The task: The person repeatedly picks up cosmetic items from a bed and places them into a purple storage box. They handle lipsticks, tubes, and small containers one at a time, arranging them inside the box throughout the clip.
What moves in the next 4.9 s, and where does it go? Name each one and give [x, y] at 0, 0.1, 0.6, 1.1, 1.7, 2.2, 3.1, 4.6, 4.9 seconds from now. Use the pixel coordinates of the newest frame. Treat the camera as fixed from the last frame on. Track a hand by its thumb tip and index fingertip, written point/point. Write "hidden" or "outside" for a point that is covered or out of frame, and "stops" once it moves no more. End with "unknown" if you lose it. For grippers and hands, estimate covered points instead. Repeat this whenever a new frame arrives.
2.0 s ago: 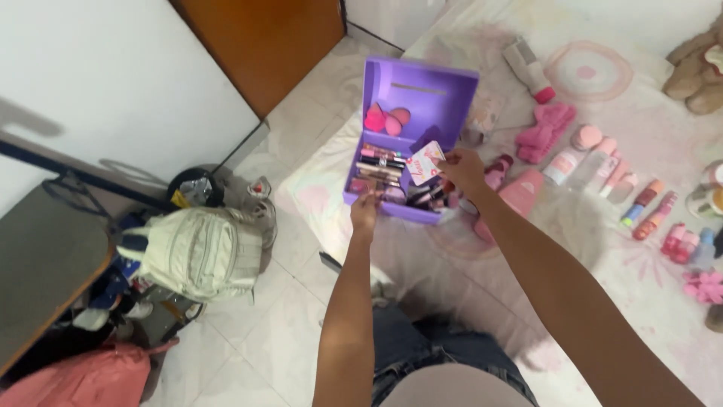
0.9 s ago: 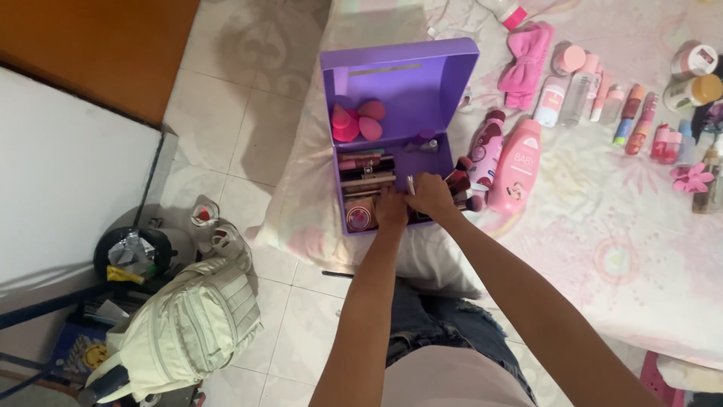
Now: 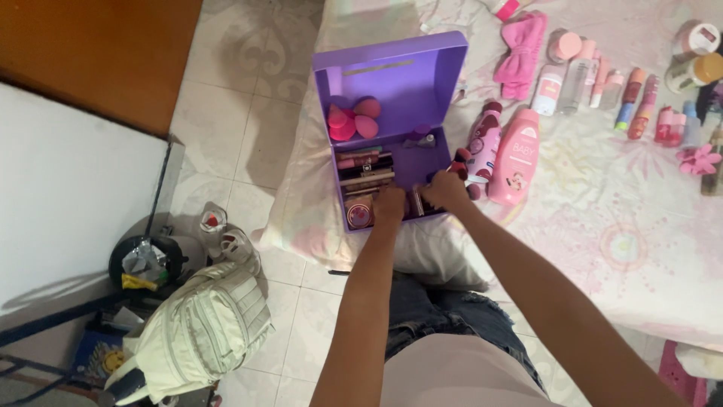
pink-and-orange lip balm tube: [638, 123] [638, 123] [638, 123] [638, 123] [638, 123] [638, 123] [626, 132] hidden [390, 153]
left hand: [400, 200]/[400, 195] [395, 199]/[396, 195] [404, 158]/[406, 151] [625, 169]/[642, 164] [686, 166]/[690, 166] [637, 133]/[635, 132] [633, 141]/[624, 134] [386, 164]/[389, 155] [401, 156]/[398, 143]
right hand: [416, 188]/[434, 193] [424, 175]/[434, 189] [496, 148]/[488, 154] outside/[707, 195] outside [673, 147]/[659, 146] [641, 155]/[630, 145] [395, 147]/[396, 145] [402, 135]/[405, 132]

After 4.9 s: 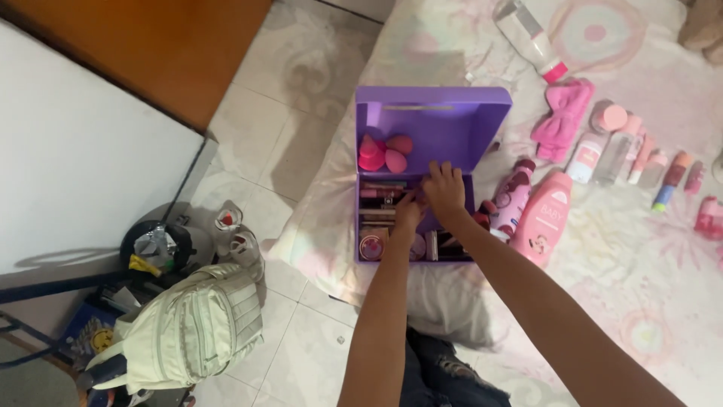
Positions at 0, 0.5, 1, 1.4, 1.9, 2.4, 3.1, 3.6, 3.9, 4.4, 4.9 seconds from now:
pink-and-orange lip balm tube: [413, 197] [437, 191] [423, 209] stops
blue-and-green lip balm tube: [663, 199] [663, 199] [663, 199] [663, 199] [663, 199] [671, 236] outside [663, 227] [526, 227] [437, 218] [417, 222]
left hand: [423, 201]/[423, 187] [433, 195]/[433, 189] [513, 207]/[512, 213] [613, 246]/[610, 249] [661, 245]/[660, 245] [644, 241]/[643, 236] [710, 245]/[705, 235] [650, 232]/[642, 224] [514, 232]/[509, 211] [434, 225]/[429, 210] [416, 224]/[413, 228]
right hand: [428, 183]/[431, 181] [444, 198]/[444, 180] [582, 238]/[592, 221] [672, 284]/[674, 274] [685, 264]/[681, 258] [663, 250]/[662, 237] outside [702, 251]/[688, 233] [555, 258]/[547, 237] [444, 233]/[444, 209] [421, 231]/[423, 221]

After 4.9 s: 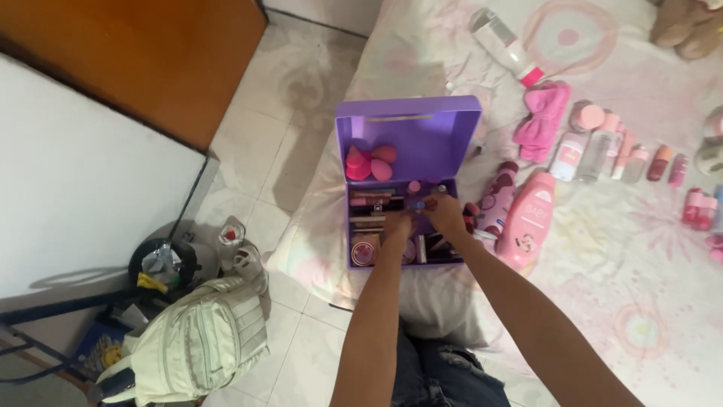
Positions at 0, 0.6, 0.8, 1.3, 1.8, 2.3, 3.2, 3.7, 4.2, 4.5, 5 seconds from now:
clear dropper bottle with pink collar: [637, 163] [637, 163] [637, 163] [637, 163] [637, 163] [637, 163] [639, 191] outside [680, 170] [531, 188] [453, 225]
left hand: [417, 210]/[415, 214] [414, 207]/[417, 209] [411, 192]/[407, 198] [570, 190]/[576, 194] [687, 236]/[691, 236] [654, 210]/[657, 209] [639, 206]/[631, 193] outside [681, 207]/[668, 172] [533, 228]/[525, 198] [472, 267]/[449, 223]
right hand: [420, 212]/[423, 203] [416, 206]/[421, 201] [424, 207]/[422, 203] [578, 218]/[575, 204] [688, 265]/[678, 254] [692, 231]/[684, 224] [642, 194]/[642, 184] outside outside [562, 224]/[568, 184] [455, 255]/[442, 212]

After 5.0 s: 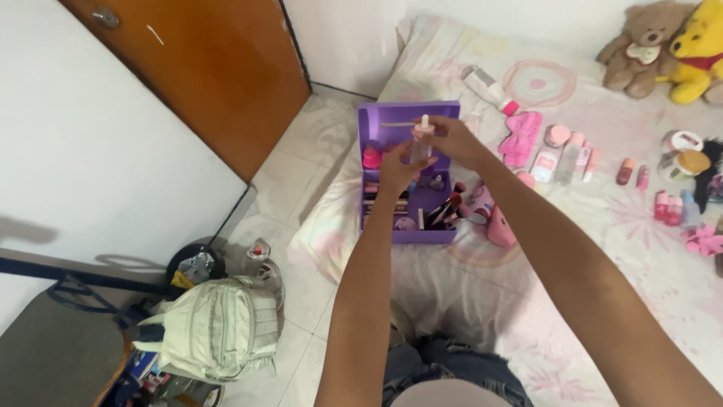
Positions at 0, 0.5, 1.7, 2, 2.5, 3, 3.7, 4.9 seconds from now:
clear dropper bottle with pink collar: [423, 140] [453, 129] [469, 182] [473, 183] stops
red lip tint with peach cap: [625, 172] [625, 172] [625, 172] [625, 172] [625, 172] [625, 172] [634, 173] [421, 178]
left hand: [433, 159]/[421, 140] [461, 149]/[449, 134] [484, 187]/[470, 188] [489, 180]/[479, 185] [614, 193]/[613, 191] [618, 204]/[610, 197] [622, 163]/[623, 163] [418, 187]/[419, 177]
right hand: [418, 136]/[413, 122] [448, 123]/[448, 112] [466, 170]/[477, 170] [483, 178]/[484, 175] [634, 184]/[628, 187] [641, 197]/[645, 190] [632, 173]/[631, 164] [419, 181]/[420, 168]

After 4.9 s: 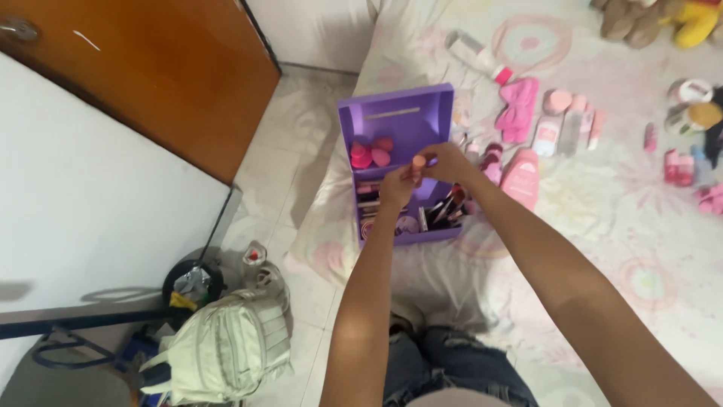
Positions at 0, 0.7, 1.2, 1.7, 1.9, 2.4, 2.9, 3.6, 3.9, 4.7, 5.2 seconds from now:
blue-and-green lip balm tube: hidden hidden [412, 184] [419, 196] [421, 196] [417, 182] [417, 190] stops
red lip tint with peach cap: [418, 167] [414, 186] [410, 201] [409, 195] [413, 194] [405, 180] [409, 184] [412, 188] stops
left hand: [416, 175]/[415, 164] [421, 196]/[422, 185] [403, 197]/[408, 197] [410, 189]/[401, 195] [415, 189]/[406, 193] [409, 181]/[403, 174] [412, 182]/[401, 174] [444, 149]/[445, 148] [547, 175]/[551, 172] [696, 230]/[688, 224] [676, 186]/[669, 187]
right hand: [417, 173]/[417, 159] [421, 180]/[420, 178] [412, 189]/[417, 181] [417, 205]/[427, 200] [418, 206]/[430, 201] [413, 186]/[421, 181] [420, 198]/[422, 194] [471, 159]/[466, 156] [575, 199]/[566, 191] outside/[711, 244] [693, 200]/[682, 193]

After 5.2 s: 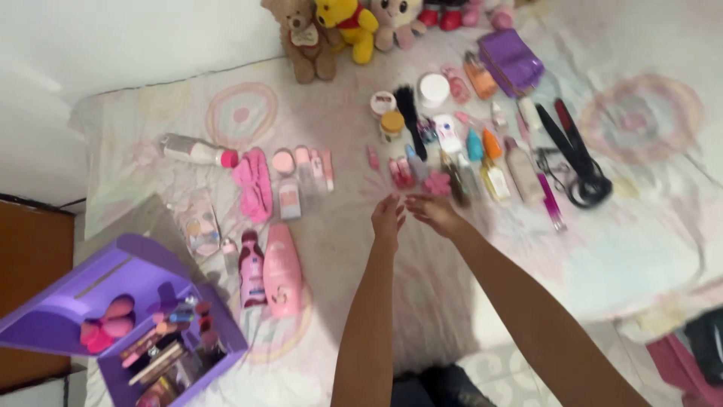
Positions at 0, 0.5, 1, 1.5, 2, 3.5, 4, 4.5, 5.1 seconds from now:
pink patterned lip balm stick: [373, 157] [371, 160] [387, 156] [381, 140] [314, 280] [200, 356] [220, 339] [215, 338] hidden
left hand: [394, 196]/[395, 195] [376, 170]/[366, 168] [385, 161]/[383, 159] [370, 141]/[368, 128] [315, 293]/[306, 272] [207, 351]/[214, 344] [227, 339]/[234, 332] [199, 341]/[211, 344] [250, 308]/[281, 288]
right hand: [413, 202]/[406, 197] [381, 173]/[381, 163] [394, 159]/[389, 154] [395, 144]/[387, 133] [329, 285]/[314, 266] [194, 360]/[192, 356] [216, 348]/[215, 339] [210, 358]/[213, 351] [288, 308]/[284, 302]

